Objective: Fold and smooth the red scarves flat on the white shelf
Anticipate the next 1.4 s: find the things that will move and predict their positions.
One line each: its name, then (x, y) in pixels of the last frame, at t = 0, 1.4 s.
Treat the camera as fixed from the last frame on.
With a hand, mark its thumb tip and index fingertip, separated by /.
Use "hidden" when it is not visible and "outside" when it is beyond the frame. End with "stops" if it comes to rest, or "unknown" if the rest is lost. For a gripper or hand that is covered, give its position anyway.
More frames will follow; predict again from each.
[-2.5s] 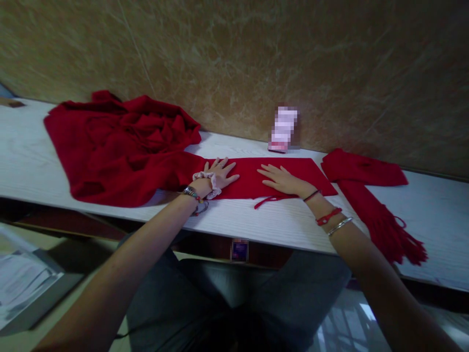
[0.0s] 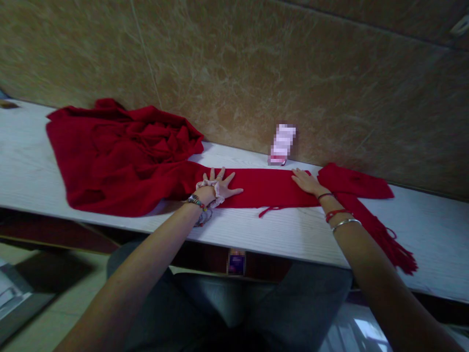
left hand: (241, 190)/(233, 174) (246, 197)/(249, 182)
right hand: (292, 176)/(292, 170) (283, 188)/(280, 179)

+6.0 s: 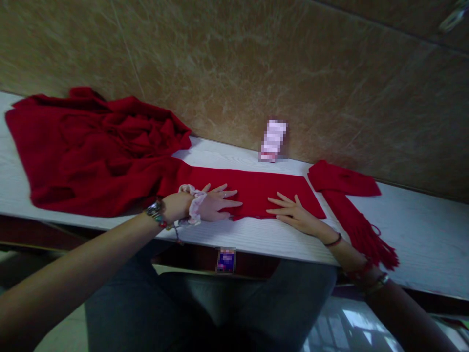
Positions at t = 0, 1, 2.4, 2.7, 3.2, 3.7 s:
right hand: (275, 216)/(265, 213) (280, 198)/(287, 181) (270, 188)/(270, 175) (287, 190)/(288, 181) (280, 202)/(275, 189) (275, 187)/(276, 175)

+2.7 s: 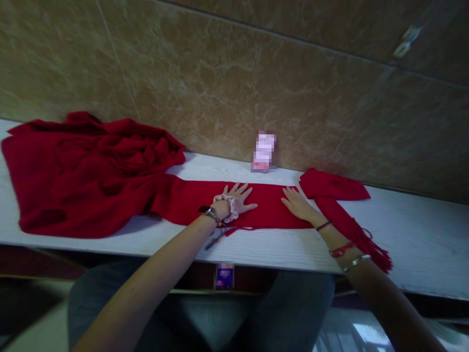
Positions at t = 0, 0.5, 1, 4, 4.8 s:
right hand: (281, 200)/(281, 190) (274, 212)/(269, 200) (268, 197)/(270, 185) (232, 228)/(228, 229) (239, 227)/(231, 223)

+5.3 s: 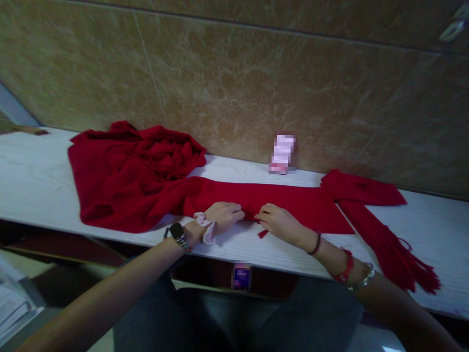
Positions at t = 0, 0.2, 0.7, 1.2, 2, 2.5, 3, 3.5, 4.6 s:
left hand: (241, 217)/(240, 218) (241, 218)/(240, 219) (241, 219)/(241, 222) (214, 215)/(219, 215) (221, 221)/(228, 222) (225, 220)/(227, 221) (232, 209)/(233, 210) (237, 216)/(236, 195) unknown
right hand: (260, 222)/(256, 222) (269, 222)/(262, 221) (271, 224)/(265, 222) (272, 223)/(266, 223) (248, 224)/(245, 225) (252, 223)/(252, 225) (253, 210)/(247, 205) (249, 216)/(250, 196) (249, 215)/(249, 196)

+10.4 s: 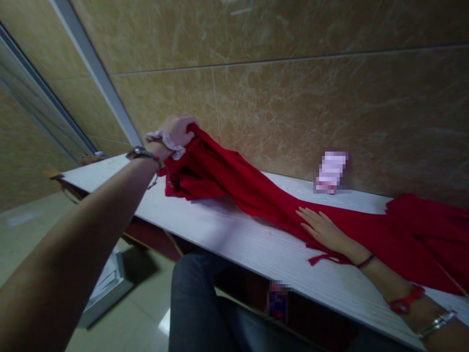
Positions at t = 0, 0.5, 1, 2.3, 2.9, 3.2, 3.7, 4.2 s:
long red scarf, partly bunched: (253, 191) (250, 195) (245, 202) stops

